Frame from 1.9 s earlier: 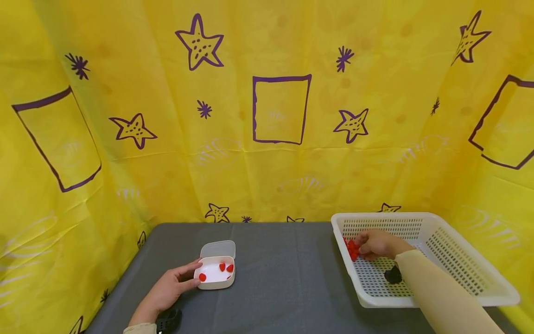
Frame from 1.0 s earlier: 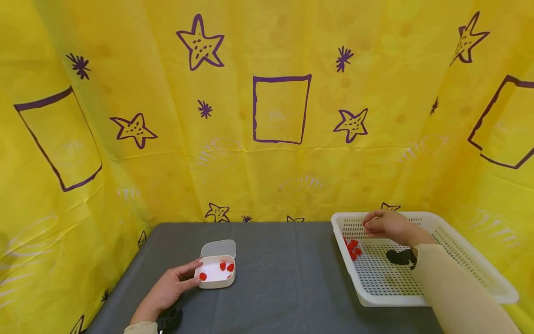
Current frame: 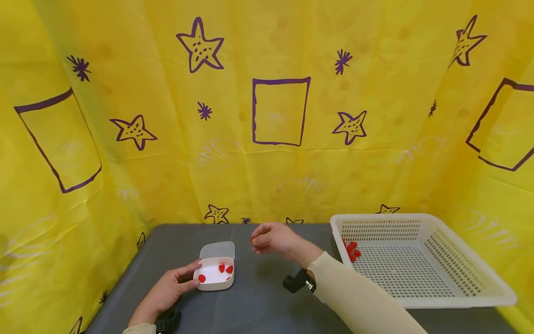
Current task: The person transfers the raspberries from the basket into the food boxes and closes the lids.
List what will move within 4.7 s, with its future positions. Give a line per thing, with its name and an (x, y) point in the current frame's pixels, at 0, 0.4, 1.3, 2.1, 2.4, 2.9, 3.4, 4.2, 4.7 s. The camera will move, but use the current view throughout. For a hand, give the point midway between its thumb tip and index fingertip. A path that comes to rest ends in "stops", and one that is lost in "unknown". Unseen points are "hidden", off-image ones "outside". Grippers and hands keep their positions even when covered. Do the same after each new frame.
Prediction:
red raspberry: (251, 239) hidden hidden (224, 277) stops
right hand: (248, 242) (213, 271) (212, 266) (293, 186) (346, 190) (358, 220) (347, 244) (352, 248) (353, 253)

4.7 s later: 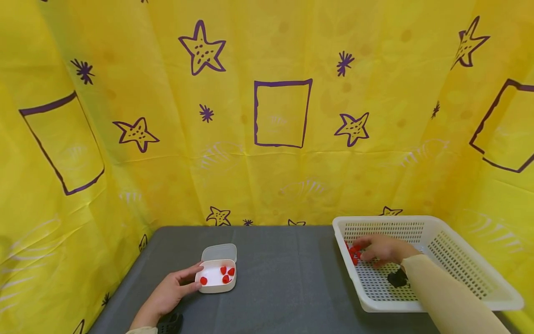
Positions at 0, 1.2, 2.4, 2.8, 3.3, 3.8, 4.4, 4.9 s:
red raspberry: (355, 250) hidden (366, 227) (339, 210) (264, 237) (223, 270) (225, 272) (226, 273)
right hand: (356, 256) (372, 261) (364, 231) (336, 212) (259, 241) (219, 271) (218, 268) (233, 232)

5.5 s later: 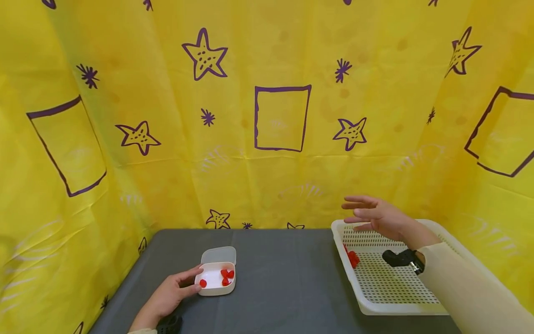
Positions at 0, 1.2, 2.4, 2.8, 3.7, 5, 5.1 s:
red raspberry: hidden (351, 255) (359, 249) (360, 244) (288, 234) (215, 286) (215, 286)
right hand: (345, 207) (350, 260) (358, 256) (358, 250) (284, 235) (218, 270) (219, 268)

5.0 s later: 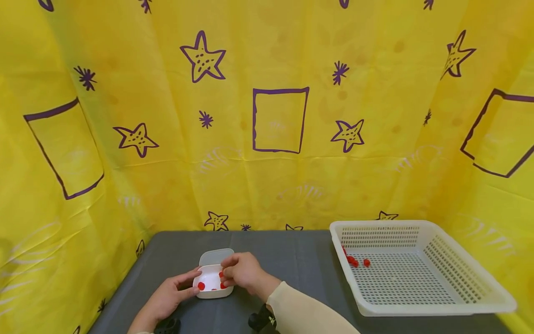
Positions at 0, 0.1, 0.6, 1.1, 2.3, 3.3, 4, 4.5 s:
red raspberry: (366, 263) (366, 263) (366, 263) (366, 263) (359, 261) (353, 233) (265, 238) (232, 258)
right hand: (216, 272) (218, 270) (259, 216) (351, 223) (358, 267) (350, 237) (260, 241) (224, 263)

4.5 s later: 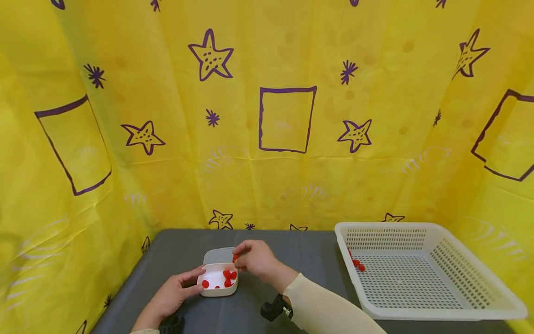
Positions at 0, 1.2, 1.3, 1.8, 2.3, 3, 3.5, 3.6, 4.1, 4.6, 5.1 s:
red raspberry: (236, 257) (225, 287) stops
red raspberry: (362, 267) (362, 267) (362, 267) (362, 267) (362, 267) (360, 266) (359, 265) (359, 265) (361, 262) (374, 240) (324, 218)
right hand: (229, 262) (261, 222) (285, 209) (369, 231) (365, 253) (352, 267) (358, 266) (360, 267) (361, 267) (371, 243) (321, 222)

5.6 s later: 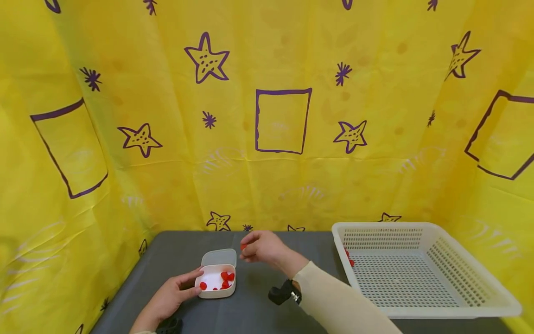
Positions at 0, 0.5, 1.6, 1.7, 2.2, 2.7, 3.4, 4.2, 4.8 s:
red raspberry: (243, 247) (223, 275) (213, 287) stops
right hand: (238, 252) (217, 279) (265, 206) (286, 203) (367, 226) (362, 245) (343, 259) (345, 264) (355, 264)

